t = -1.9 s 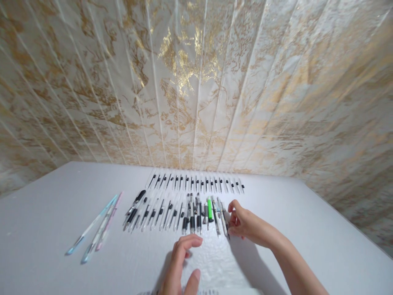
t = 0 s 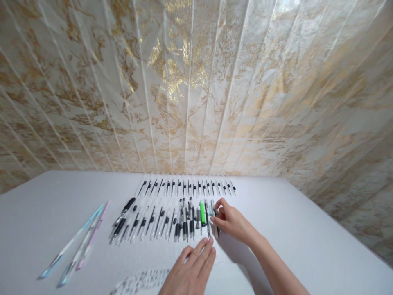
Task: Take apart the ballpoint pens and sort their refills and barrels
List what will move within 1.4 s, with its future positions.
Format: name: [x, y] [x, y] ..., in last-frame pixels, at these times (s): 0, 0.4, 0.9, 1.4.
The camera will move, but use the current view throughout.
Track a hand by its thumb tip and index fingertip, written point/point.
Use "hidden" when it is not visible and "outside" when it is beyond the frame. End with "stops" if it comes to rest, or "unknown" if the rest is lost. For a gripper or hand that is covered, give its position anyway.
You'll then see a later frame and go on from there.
light blue pen with blue cap: [72, 241] [72, 241] [78, 236] [170, 229]
grey and white pen: [216, 219] [214, 221] [215, 230] [215, 230]
left hand: outside/[216, 250] [219, 294]/[217, 251] [87, 227]/[93, 225] [141, 244]/[144, 251]
right hand: [215, 217]/[217, 212] [217, 217]/[216, 211] [221, 214]/[221, 211] [188, 257]/[185, 246]

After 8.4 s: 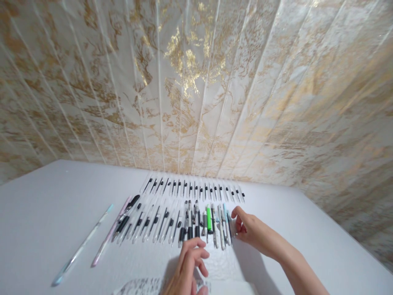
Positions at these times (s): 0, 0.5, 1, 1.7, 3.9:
pale blue and white pen: [85, 243] [85, 243] [85, 243] [216, 253] [223, 248]
right hand: [242, 234]/[233, 221] [240, 234]/[236, 223] [236, 233]/[237, 226] [214, 253]/[210, 259] [230, 240]/[234, 247]

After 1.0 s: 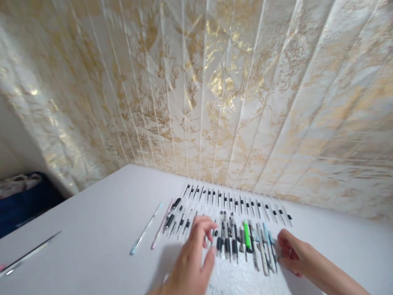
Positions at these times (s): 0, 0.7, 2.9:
pale blue and white pen: [147, 228] [258, 272] [269, 268]
left hand: [206, 250]/[213, 233] [237, 281]/[231, 287] unknown
right hand: [282, 260]/[283, 251] [259, 267]/[253, 275] [278, 260]/[283, 272]

